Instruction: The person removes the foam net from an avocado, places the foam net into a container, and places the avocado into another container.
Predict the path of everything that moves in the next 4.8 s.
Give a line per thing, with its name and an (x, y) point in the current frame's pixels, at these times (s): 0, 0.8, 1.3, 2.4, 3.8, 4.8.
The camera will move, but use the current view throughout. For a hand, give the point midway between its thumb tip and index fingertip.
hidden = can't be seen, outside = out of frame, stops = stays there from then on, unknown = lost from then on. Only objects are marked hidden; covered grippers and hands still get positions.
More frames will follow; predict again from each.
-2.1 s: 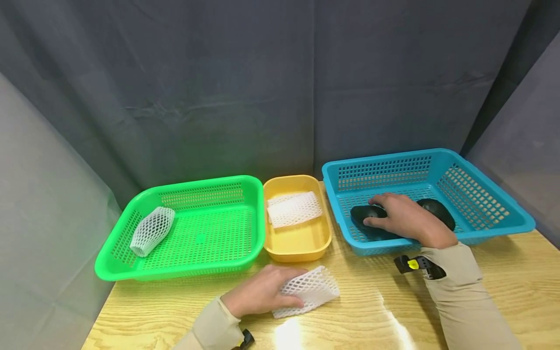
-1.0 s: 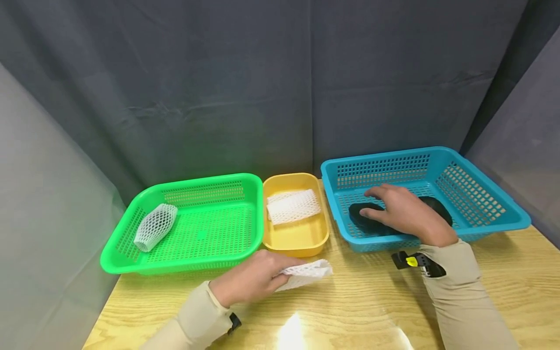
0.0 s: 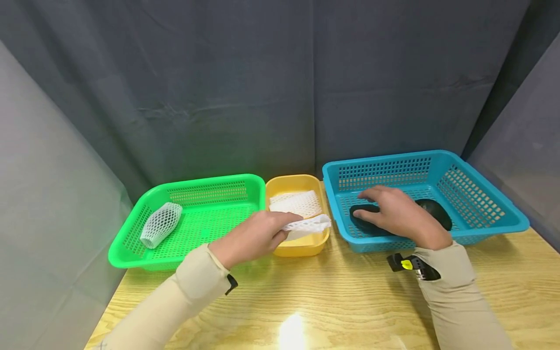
white foam net sleeve: (302, 227) (300, 204) (303, 203) (307, 199) (316, 201) (302, 203)
left hand: (302, 224) (301, 203) (306, 204) (304, 203) (311, 207) (309, 220)
right hand: (362, 206) (346, 200) (334, 202) (324, 200) (325, 199) (322, 206)

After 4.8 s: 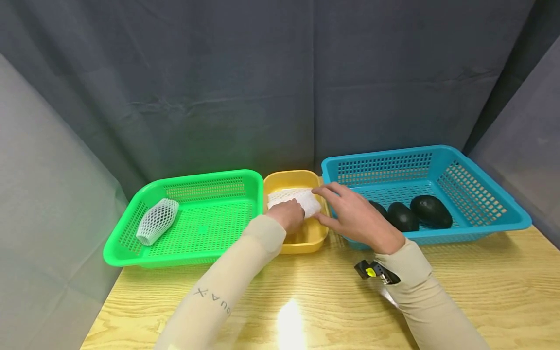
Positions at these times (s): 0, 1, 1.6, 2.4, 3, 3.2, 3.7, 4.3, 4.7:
white foam net sleeve: (300, 202) (300, 202) (304, 207) (289, 209) stops
left hand: (308, 217) (311, 211) (307, 206) (283, 193) (250, 188) (234, 186) (211, 189) (191, 193) (182, 197)
right hand: (321, 204) (323, 201) (324, 200) (322, 202) (314, 204) (309, 203) (290, 201) (263, 208) (245, 216)

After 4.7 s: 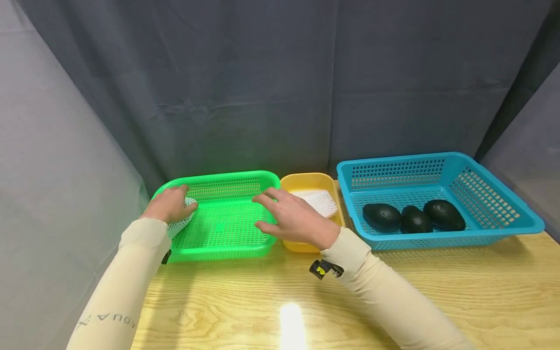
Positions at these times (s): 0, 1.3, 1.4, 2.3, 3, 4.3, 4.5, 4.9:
white foam net sleeve: (182, 219) (182, 219) (182, 219) (182, 219) (189, 209) (196, 201) (197, 200) (195, 196)
dark avocado: (183, 212) (183, 212) (183, 212) (183, 212) (187, 210) (194, 201) (194, 199) (194, 195)
left hand: (203, 194) (195, 184) (194, 185) (198, 199) (198, 213) (206, 202) (207, 200) (207, 195)
right hand: (265, 212) (253, 215) (252, 216) (248, 219) (246, 221) (243, 223) stops

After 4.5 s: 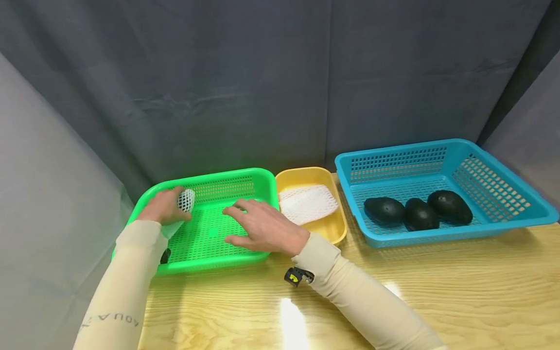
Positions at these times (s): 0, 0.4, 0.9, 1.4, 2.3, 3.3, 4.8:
white foam net sleeve: (181, 206) (180, 202) (195, 196) (194, 196) (211, 198) (249, 204) (294, 242)
dark avocado: (182, 203) (181, 199) (196, 193) (194, 194) (211, 197) (249, 204) (293, 242)
left hand: (199, 202) (198, 197) (211, 191) (210, 192) (229, 193) (264, 200) (308, 237)
right hand: (235, 225) (234, 225) (241, 222) (244, 221) (257, 216) (285, 208) (330, 229)

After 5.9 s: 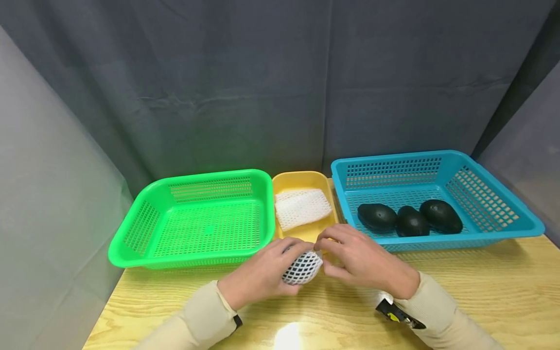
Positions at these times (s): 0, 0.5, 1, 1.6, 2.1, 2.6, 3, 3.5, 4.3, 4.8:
white foam net sleeve: (300, 268) (304, 276) (306, 282) (304, 283) (306, 283) (307, 282) (306, 283) stops
dark avocado: (299, 268) (304, 276) (305, 282) (307, 279) stops
left hand: (315, 263) (320, 270) (321, 274) (318, 278) (319, 276) (319, 273) stops
right hand: (328, 253) (328, 260) (330, 273) (323, 272) (324, 275) (322, 273) stops

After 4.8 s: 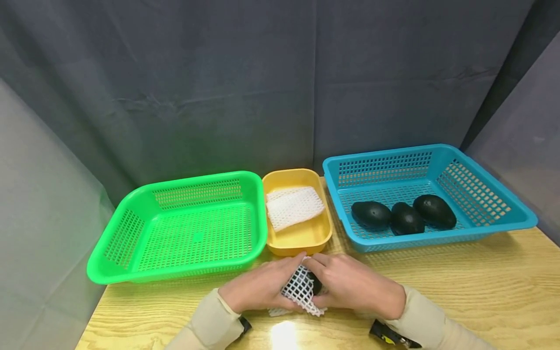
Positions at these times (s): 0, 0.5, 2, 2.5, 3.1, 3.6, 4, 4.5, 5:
dark avocado: (307, 284) (312, 283) (321, 281) (320, 282) (322, 281) (325, 277) (328, 274) (330, 269) (334, 263)
right hand: (316, 279) (318, 278) (326, 281) (323, 280) (325, 278) (325, 275) (329, 272) (333, 266) (338, 260)

